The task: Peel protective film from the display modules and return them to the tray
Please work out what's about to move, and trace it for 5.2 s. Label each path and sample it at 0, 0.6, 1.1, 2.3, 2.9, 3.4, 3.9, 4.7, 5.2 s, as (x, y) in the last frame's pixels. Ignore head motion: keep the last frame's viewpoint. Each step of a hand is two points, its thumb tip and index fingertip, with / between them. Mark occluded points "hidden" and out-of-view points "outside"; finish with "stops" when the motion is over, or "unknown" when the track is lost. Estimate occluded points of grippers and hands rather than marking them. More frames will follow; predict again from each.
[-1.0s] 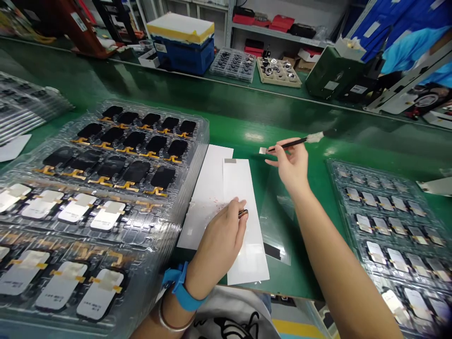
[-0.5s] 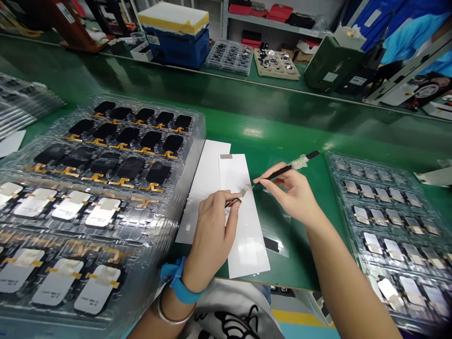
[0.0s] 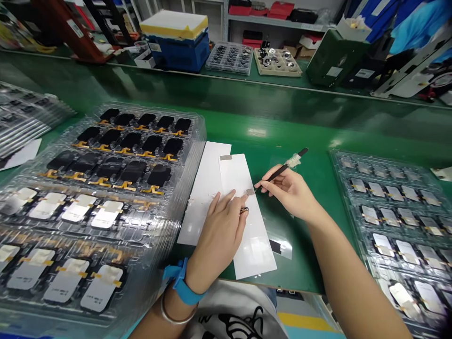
black tweezers wrapped with tape: (280, 170) (287, 166) (277, 169) (283, 175) (320, 220) (325, 220) (309, 224) (309, 227) (309, 230)
display module with orange flex cable: (243, 210) (243, 210) (243, 211) (231, 204) (230, 200) (236, 203) (244, 211) stops
small grey film square: (250, 191) (247, 192) (249, 190) (251, 209) (255, 200) (269, 205) (248, 211) stops
left hand: (245, 211)/(249, 207) (246, 212)/(252, 204) (246, 212)/(252, 206) (246, 212)/(236, 197) (239, 199)/(236, 195) (239, 197)/(243, 200) (241, 204)/(249, 205) (241, 204)/(247, 206) (244, 204)/(245, 207)
right hand: (260, 181)/(265, 180) (265, 177)/(270, 175) (256, 180)/(261, 179) (262, 193)/(269, 190) (286, 211)/(294, 210) (296, 209)/(303, 211) (274, 217)/(283, 217) (273, 217)/(281, 219) (272, 219)/(280, 222)

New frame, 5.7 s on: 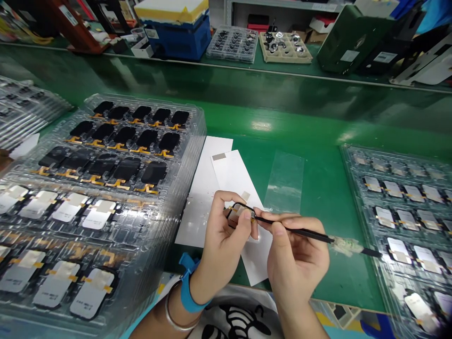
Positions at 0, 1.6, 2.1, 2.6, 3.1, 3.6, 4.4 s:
black tweezers wrapped with tape: (316, 235) hidden hidden (356, 221) (271, 242) (264, 246) (261, 248)
display module with orange flex cable: (241, 214) (127, 217) (126, 223) stops
display module with orange flex cable: (53, 157) (53, 157) (52, 156) (144, 185) (237, 214) (232, 222) (233, 222)
left hand: (251, 206)/(243, 207) (133, 216)/(117, 218) (61, 154)/(45, 157) unknown

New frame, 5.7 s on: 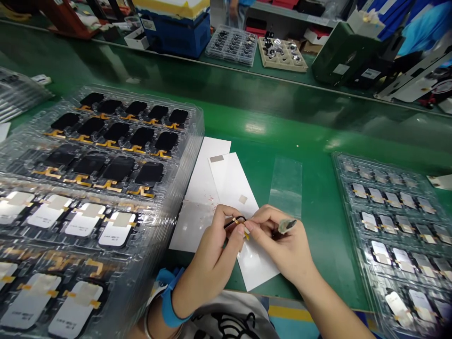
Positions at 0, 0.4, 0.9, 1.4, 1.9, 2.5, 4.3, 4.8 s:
black tweezers wrapped with tape: (280, 229) (274, 215) (279, 178) (308, 194) (311, 253) (306, 251) hidden hidden
display module with orange flex cable: (237, 224) (237, 224) (249, 230) (241, 224) (246, 222) (244, 224) hidden (11, 156)
small grey film square: (243, 199) (243, 199) (243, 199) (253, 200) (250, 221) (251, 222) hidden hidden
left hand: (240, 224)/(241, 226) (242, 222)/(241, 225) (251, 232)/(256, 230) (245, 221)/(243, 224) (242, 213)/(246, 213) (241, 215)/(246, 214) outside (11, 134)/(18, 141)
right hand: (246, 222)/(249, 232) (255, 215)/(255, 227) (255, 185)/(261, 183) (279, 193)/(287, 193) (283, 233)/(292, 240) (280, 232)/(288, 239) unknown

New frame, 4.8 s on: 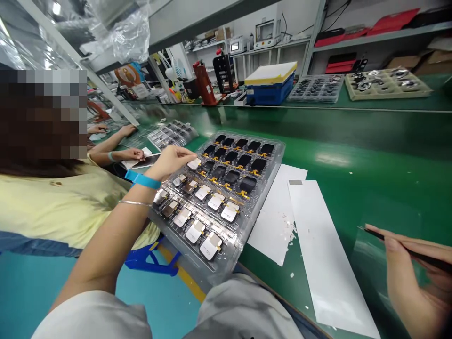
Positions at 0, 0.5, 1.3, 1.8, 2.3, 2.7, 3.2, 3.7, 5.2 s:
black tweezers wrapped with tape: hidden hidden (391, 287) (350, 280) (372, 249) (369, 257) (385, 205) (334, 171) (417, 240)
display module with orange flex cable: (208, 167) (207, 166) (325, 249) (317, 240) (320, 242) (319, 241) (321, 244) (320, 245) (317, 236)
small grey film square: hidden hidden hidden hidden hidden hidden (299, 182) (299, 182) (343, 238)
left hand: (198, 154)/(194, 158) (210, 168)/(207, 165) (330, 251)/(328, 249) (327, 244)/(331, 249) (319, 242)/(314, 246) (318, 242)/(317, 245) (320, 245)/(321, 249) (323, 251)/(327, 255) (318, 239)/(316, 241)

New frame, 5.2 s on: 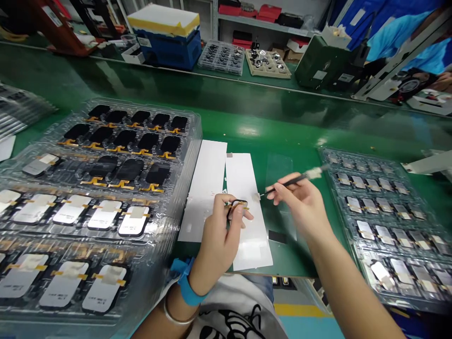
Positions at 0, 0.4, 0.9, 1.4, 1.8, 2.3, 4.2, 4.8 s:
black tweezers wrapped with tape: (293, 181) (309, 211) (310, 211) (299, 214) (297, 215) (295, 214) hidden (273, 232)
display module with orange flex cable: (237, 206) (237, 211) (236, 211) (240, 213) (240, 215) (239, 214) (75, 163) (75, 163)
display module with orange flex cable: (101, 169) (101, 169) (101, 169) (101, 169) (101, 169) (101, 169) (130, 186) (236, 210)
small grey film square: (256, 197) (254, 207) (252, 207) (243, 213) (243, 215) (242, 215) hidden hidden
left hand: (240, 206)/(239, 208) (245, 207)/(239, 207) (242, 209)/(239, 208) (239, 207)/(241, 208) (236, 206)/(240, 208) (237, 207)/(239, 211) (129, 204)/(149, 163) (244, 208)/(246, 209)
right hand: (274, 184)/(279, 185) (284, 205)/(291, 206) (285, 206)/(290, 207) (273, 210)/(278, 211) stops

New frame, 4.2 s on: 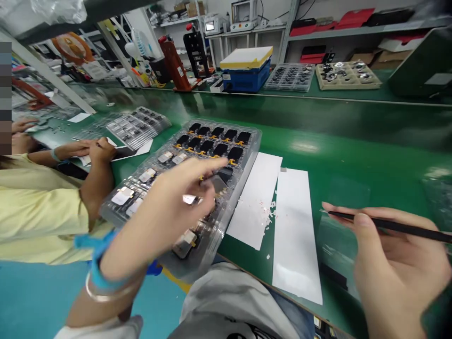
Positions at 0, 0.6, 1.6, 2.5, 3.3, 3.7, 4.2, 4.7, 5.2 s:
black tweezers wrapped with tape: hidden (330, 260) (323, 214) (329, 224) (335, 228) (325, 247) (353, 225) (337, 228) (338, 224)
display module with orange flex cable: (218, 178) (284, 223) (278, 225) (280, 225) (281, 222) (284, 216) (288, 220) (281, 223) (282, 222)
left hand: (213, 190)/(229, 165) (296, 223)/(297, 225) (287, 221)/(288, 222) (288, 221)/(286, 220) (286, 220)/(287, 216) (289, 220)/(290, 224) (290, 215)/(290, 210) (290, 219)/(288, 224) (291, 220)/(290, 223)

